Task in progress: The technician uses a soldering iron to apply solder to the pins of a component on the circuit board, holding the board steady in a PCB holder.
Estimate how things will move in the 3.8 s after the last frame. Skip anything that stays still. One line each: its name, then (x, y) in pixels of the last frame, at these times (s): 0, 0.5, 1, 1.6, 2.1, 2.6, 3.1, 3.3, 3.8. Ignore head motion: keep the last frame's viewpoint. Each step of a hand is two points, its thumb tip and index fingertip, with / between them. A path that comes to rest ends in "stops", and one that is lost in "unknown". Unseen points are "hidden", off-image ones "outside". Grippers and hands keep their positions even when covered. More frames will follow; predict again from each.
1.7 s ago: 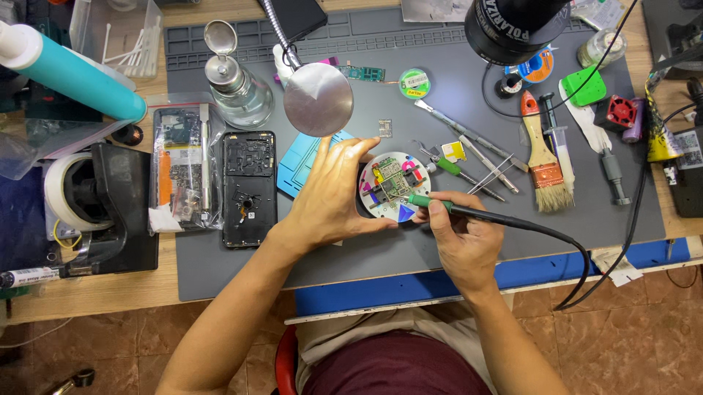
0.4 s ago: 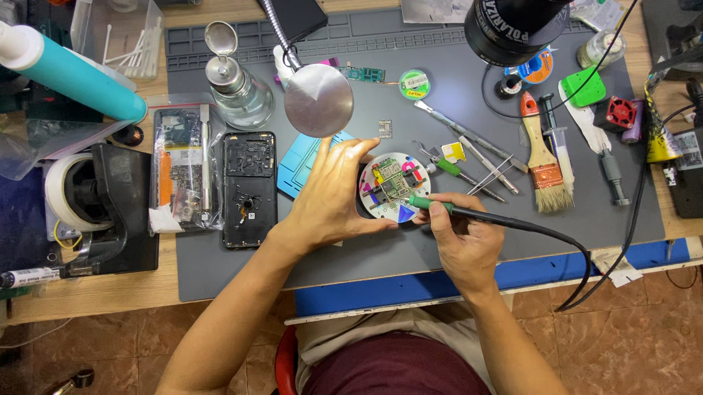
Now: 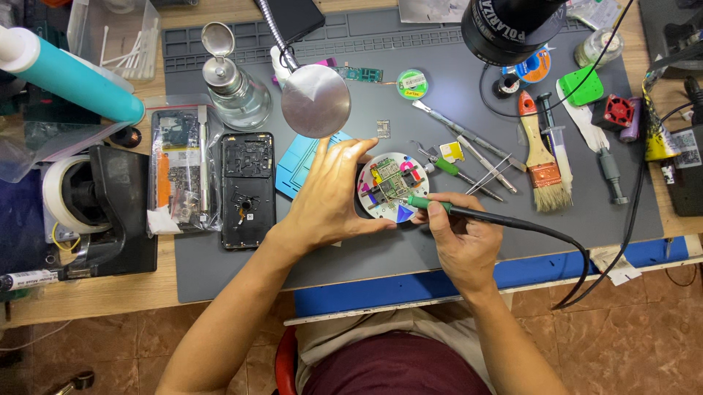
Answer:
soldering iron with green grip: (448, 208) (448, 208) (462, 204) (456, 179) (450, 180) (450, 183) stops
right hand: (433, 202)/(432, 198) (432, 202)/(431, 198) (450, 195)/(445, 193) (444, 178)/(439, 177) (439, 178)/(435, 178) (443, 182)/(438, 177) (438, 185)/(432, 181) stops

